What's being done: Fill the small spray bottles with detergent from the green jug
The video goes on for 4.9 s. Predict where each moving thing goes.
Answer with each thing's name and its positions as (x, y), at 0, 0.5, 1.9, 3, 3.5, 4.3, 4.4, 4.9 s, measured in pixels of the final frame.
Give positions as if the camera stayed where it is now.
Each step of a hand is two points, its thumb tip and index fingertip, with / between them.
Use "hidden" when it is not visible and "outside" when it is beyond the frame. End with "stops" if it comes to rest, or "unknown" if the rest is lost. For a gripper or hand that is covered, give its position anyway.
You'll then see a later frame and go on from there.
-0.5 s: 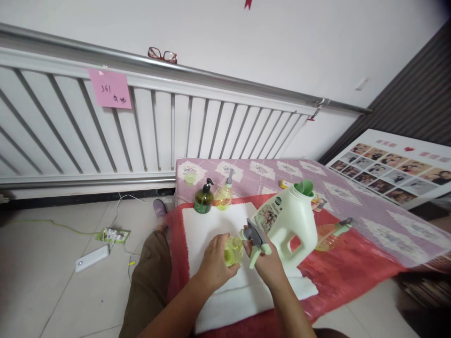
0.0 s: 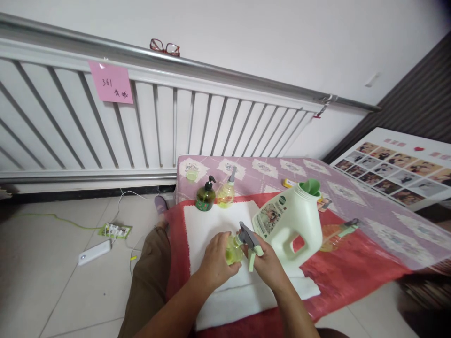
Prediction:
round yellow spray bottle with grey and green trigger: (235, 249) (235, 249) (236, 256) (239, 257) (234, 251) (234, 247) (233, 247) (235, 251)
left hand: (236, 264)/(231, 233) (236, 265)/(231, 234) (235, 248)/(241, 236) (239, 246)/(233, 234) (236, 251)/(230, 234) (237, 252)/(233, 234) (235, 251)/(232, 234) (234, 251)/(228, 235)
right hand: (240, 247)/(237, 231) (244, 250)/(236, 231) (239, 249)/(243, 245) (243, 247)/(238, 237) (236, 245)/(241, 237) (233, 240)/(238, 241) (234, 242)/(238, 241) (244, 243)/(241, 246)

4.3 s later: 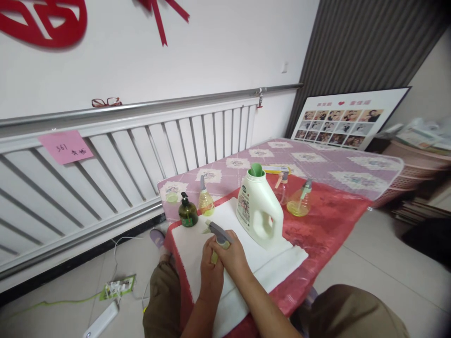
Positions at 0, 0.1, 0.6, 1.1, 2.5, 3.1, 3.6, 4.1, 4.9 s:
right hand: (214, 242)/(219, 240) (215, 243)/(218, 240) (222, 240)/(222, 244) (219, 244)/(215, 237) (223, 246)/(215, 235) (217, 244)/(222, 242) (218, 245)/(220, 240) stops

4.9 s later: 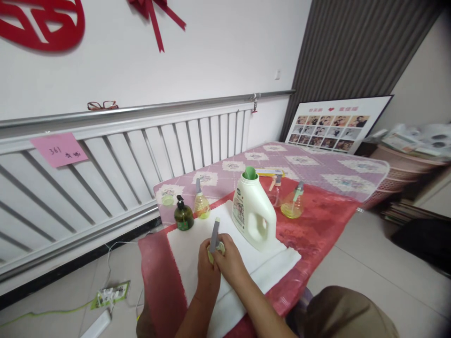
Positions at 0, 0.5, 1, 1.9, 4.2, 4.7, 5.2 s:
round yellow spray bottle with grey and green trigger: (214, 252) (214, 252) (216, 254) (222, 254) (316, 222) (319, 221) (321, 220)
left hand: (217, 253)/(213, 240) (218, 256)/(213, 239) (218, 271)/(206, 247) (225, 266)/(214, 243) unknown
right hand: (216, 248)/(213, 243) (215, 251)/(214, 241) (222, 263)/(222, 240) (221, 266)/(225, 236) (312, 225)/(325, 212) unknown

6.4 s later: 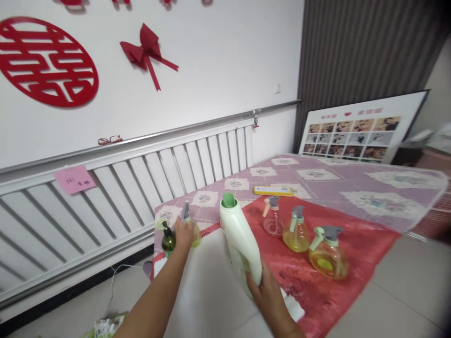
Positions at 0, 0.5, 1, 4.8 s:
ribbed yellow spray bottle: (192, 234) (193, 234) hidden (195, 296)

